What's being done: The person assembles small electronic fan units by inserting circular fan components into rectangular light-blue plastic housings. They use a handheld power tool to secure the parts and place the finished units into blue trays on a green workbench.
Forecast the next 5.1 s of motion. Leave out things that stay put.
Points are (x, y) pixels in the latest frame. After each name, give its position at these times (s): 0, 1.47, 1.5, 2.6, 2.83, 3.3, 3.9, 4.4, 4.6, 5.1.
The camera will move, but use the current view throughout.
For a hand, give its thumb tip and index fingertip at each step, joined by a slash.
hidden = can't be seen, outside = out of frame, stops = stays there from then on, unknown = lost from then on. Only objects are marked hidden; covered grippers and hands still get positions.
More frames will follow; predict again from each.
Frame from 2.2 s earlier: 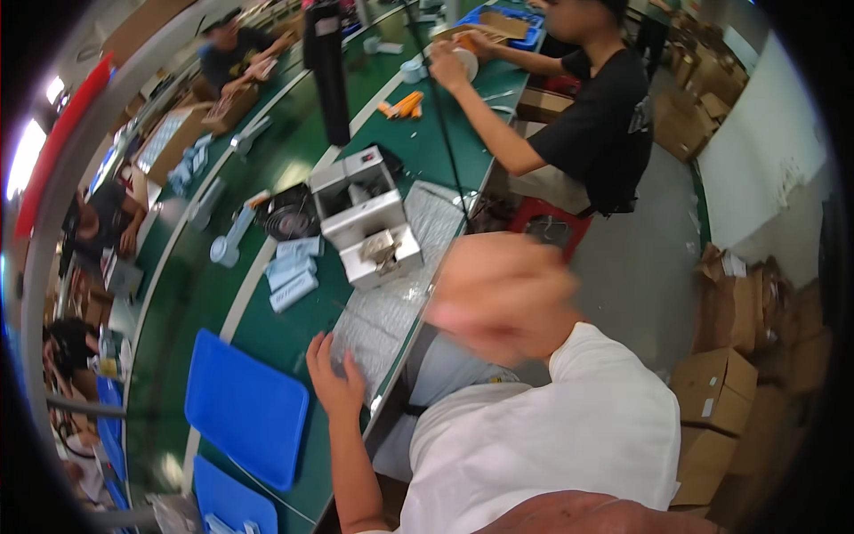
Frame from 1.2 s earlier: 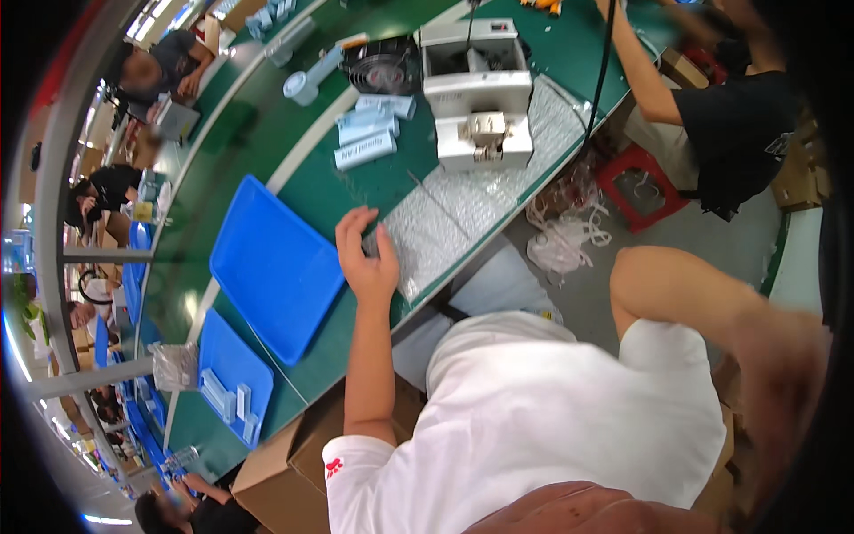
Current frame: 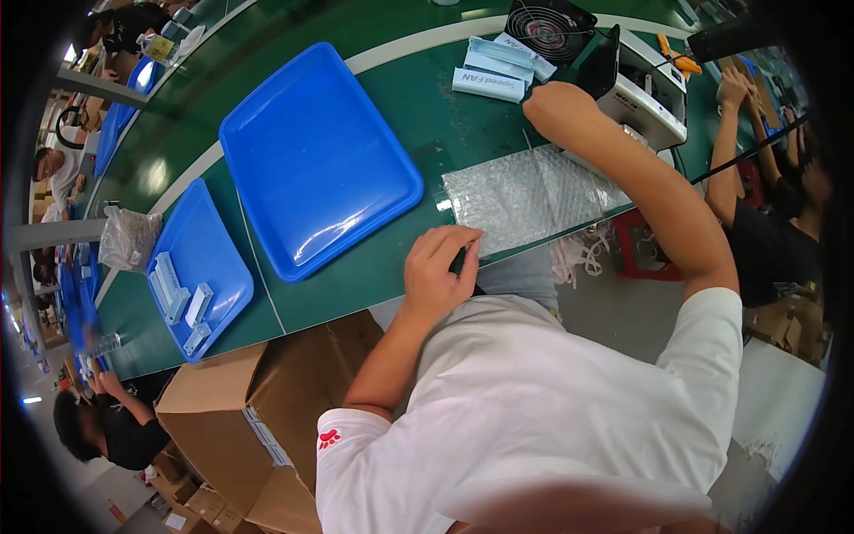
round light-blue fan head with wire: hidden (192, 121) (192, 121) (192, 121) (191, 108) (191, 85) (237, 123) (308, 181) stops
round light-blue fan head with wire: hidden (212, 97) (212, 97) (212, 97) (212, 97) (209, 85) (335, 175) (346, 175) stops
round light-blue fan head with wire: hidden (193, 94) (193, 94) (193, 94) (193, 94) (234, 104) (317, 132) (326, 134) stops
rectangular light-blue plastic housing: (199, 304) (199, 304) (199, 304) (199, 304) (199, 304) (199, 304) (199, 304) (199, 304) (190, 320) (318, 292)
left hand: (472, 244)/(476, 238) (489, 105)/(488, 94) (489, 104)/(488, 93) (257, 104)/(220, 86) (246, 101)/(208, 72) (226, 94)/(203, 78) (361, 198)/(349, 134) (213, 268)/(205, 259) (206, 285)/(198, 276) (323, 274)/(292, 260)
right hand: (547, 118)/(547, 118) (509, 103)/(506, 99) (505, 102)/(504, 99) (410, 239)/(398, 223) (410, 246)/(399, 231) (414, 244)/(403, 232) (424, 249)/(415, 232) (426, 224)/(413, 214) (432, 231)/(417, 219) (381, 291)/(341, 239)

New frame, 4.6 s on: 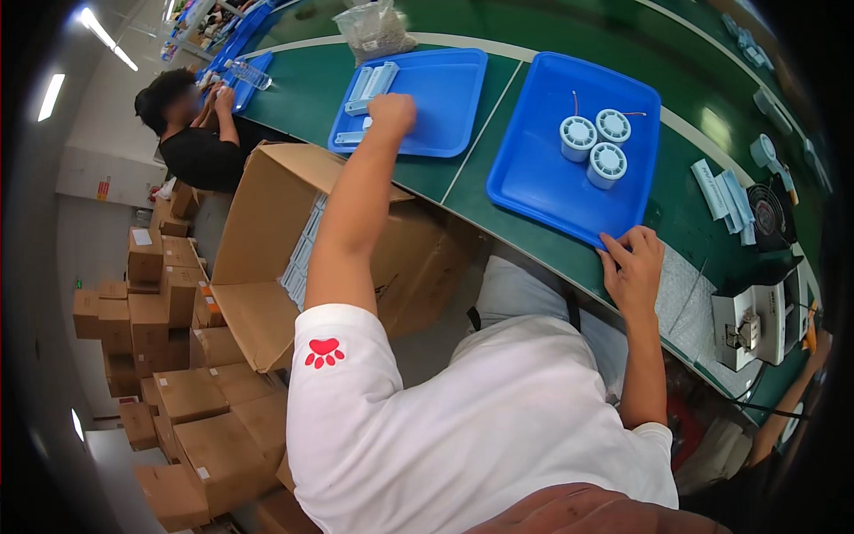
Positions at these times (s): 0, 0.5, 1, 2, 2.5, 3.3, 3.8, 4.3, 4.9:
round light-blue fan head with wire: (578, 138) (578, 138) (580, 140) (635, 256) (608, 221) (651, 315) (645, 317) (653, 284) (652, 286)
rectangular light-blue plastic housing: (370, 121) (575, 197) (644, 270) (720, 275) (698, 250) (736, 307) (714, 280) (708, 299) (699, 287)
left hand: (403, 116)/(401, 105) (555, 195)/(543, 165) (582, 164)/(581, 121) (646, 263)/(649, 225) (601, 201)/(600, 172) (662, 314)/(661, 312) (658, 318)/(656, 317) (651, 318)/(667, 267) (647, 324)/(676, 266)
right hand: (605, 254)/(607, 236) (563, 247)/(591, 191) (617, 278)/(640, 255) (702, 273)/(713, 266) (674, 258)/(687, 242) (744, 297)/(753, 262) (746, 268)/(723, 232) (683, 301)/(721, 271) (671, 286)/(704, 271)

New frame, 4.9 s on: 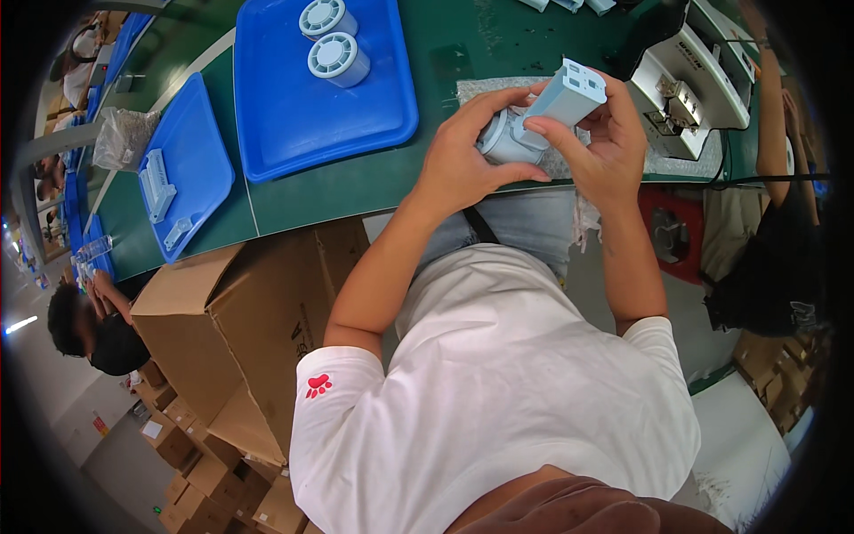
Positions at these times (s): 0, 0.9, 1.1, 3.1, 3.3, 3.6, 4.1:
round light-blue fan head with wire: (510, 139) (511, 139) (512, 139) (534, 137) (533, 142) (538, 141) (532, 149)
rectangular light-blue plastic housing: (563, 101) (548, 93) (546, 92) (593, 113) (595, 120) (598, 121) (593, 132)
left hand: (540, 180)/(525, 93) (545, 140)/(528, 91) (545, 139)/(527, 90) (566, 144)/(558, 112) (565, 148)/(558, 116) stops
right hand: (531, 122)/(562, 75) (509, 111)/(547, 70) (509, 110)/(543, 68) unknown

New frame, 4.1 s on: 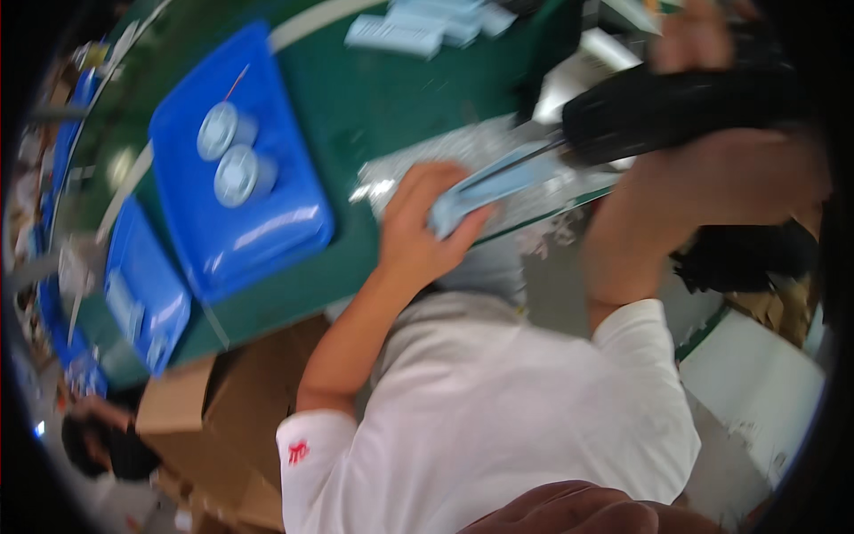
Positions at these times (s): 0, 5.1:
rectangular light-blue plastic housing: (507, 178) (519, 192)

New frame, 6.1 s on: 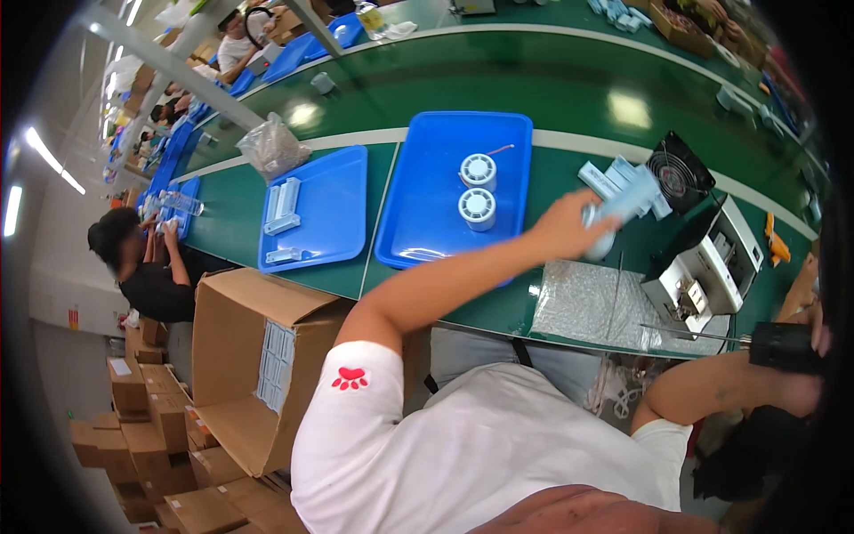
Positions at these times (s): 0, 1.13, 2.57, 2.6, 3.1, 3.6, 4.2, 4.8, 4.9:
round light-blue fan head with wire: (598, 234) (600, 93) stops
round light-blue fan head with wire: (476, 208) (465, 204) (526, 310) (526, 312) (541, 310) (559, 281) (558, 287) (559, 301) (558, 302)
rectangular light-blue plastic housing: (630, 196) (566, 81) stops
rectangular light-blue plastic housing: (598, 182) (600, 179) (630, 228) (629, 231) (622, 257) (611, 273) (628, 293) (692, 281) (691, 278)
black electric screwdriver: (787, 347) (805, 255) stops
left hand: (616, 225)/(600, 210) (472, 207)/(451, 177) (551, 285)/(540, 295) (553, 286)/(542, 296) (570, 292)/(557, 299) (582, 315)/(576, 249) (583, 318)/(576, 264) (580, 303)/(580, 285) (581, 304)/(581, 286)

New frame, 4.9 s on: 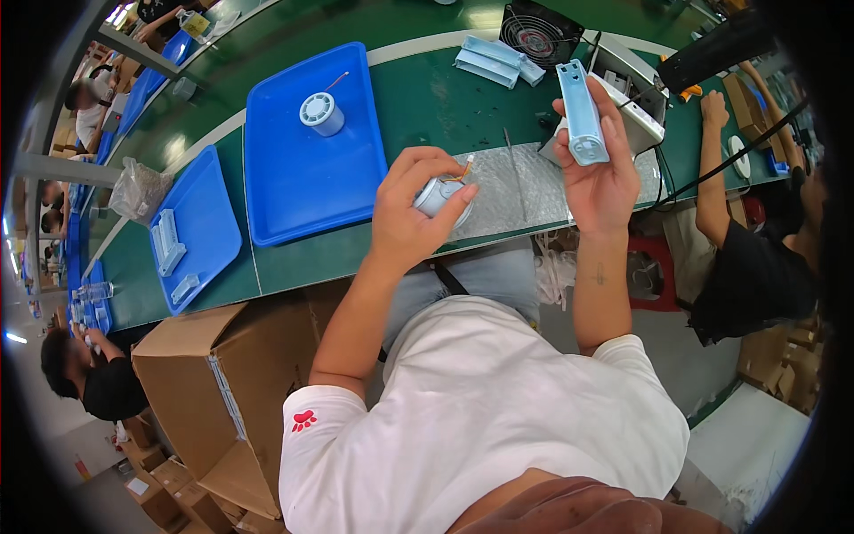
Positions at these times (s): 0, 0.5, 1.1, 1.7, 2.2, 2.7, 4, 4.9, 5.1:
round light-blue fan head with wire: (442, 200) (457, 217) (465, 219) (479, 198) hidden hidden (463, 228) (464, 204) (465, 208)
rectangular light-blue plastic housing: (582, 112) (558, 124) (446, 78) (454, 82) (461, 85) stops
rectangular light-blue plastic housing: (184, 287) (184, 287) (184, 287) (184, 287) (198, 272) (209, 124) (492, 161) (512, 190) (513, 194)
left hand: (469, 192)/(459, 173) (476, 208)/(469, 192) (475, 205)/(475, 195) (496, 201)/(489, 185) (494, 210)/(486, 185) (487, 204)/(490, 200) (470, 208)/(477, 205) (502, 226)/(474, 177) (504, 230)/(477, 184)
right hand: (612, 124)/(586, 80) (564, 141)/(585, 85) (450, 74)/(428, 49) (227, 243)/(212, 242) (207, 272)/(206, 255) (246, 150)/(242, 93) (505, 169)/(482, 143) (497, 214)/(501, 186) (498, 217)/(503, 188)

